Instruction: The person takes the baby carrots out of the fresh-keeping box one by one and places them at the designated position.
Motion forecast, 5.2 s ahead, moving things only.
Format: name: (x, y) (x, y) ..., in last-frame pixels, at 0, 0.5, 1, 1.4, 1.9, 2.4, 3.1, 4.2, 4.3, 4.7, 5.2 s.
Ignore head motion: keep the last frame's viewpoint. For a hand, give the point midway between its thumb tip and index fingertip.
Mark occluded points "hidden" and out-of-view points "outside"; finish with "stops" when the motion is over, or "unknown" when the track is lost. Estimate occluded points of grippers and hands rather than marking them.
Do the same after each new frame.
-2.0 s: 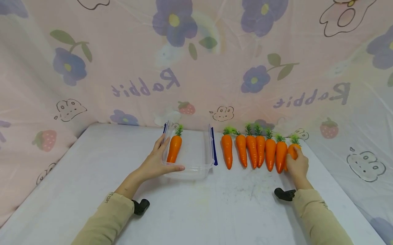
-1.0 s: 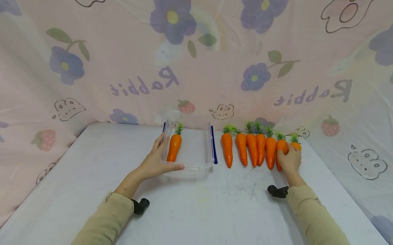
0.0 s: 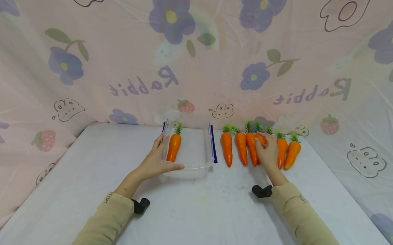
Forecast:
orange toy carrot with green leaves: (174, 146) (174, 146) (174, 146) (174, 146) (174, 146) (174, 146) (174, 146) (180, 146) (183, 146) (185, 147) (183, 140)
right hand: (259, 136) (246, 133) (235, 132) (223, 129) (209, 127) (194, 126) (179, 133) (175, 148) (177, 150) (179, 146) (180, 134)

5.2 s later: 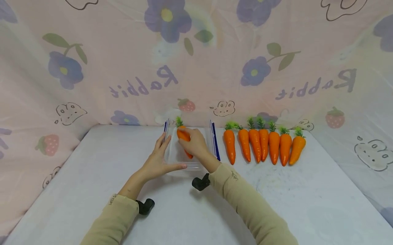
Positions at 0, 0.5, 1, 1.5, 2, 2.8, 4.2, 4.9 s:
orange toy carrot with green leaves: (185, 140) (187, 132) (198, 128) (213, 131) (230, 135) (253, 140) (294, 147) hidden
right hand: (181, 134) (183, 125) (194, 121) (210, 122) (227, 125) (252, 132) (294, 140) unknown

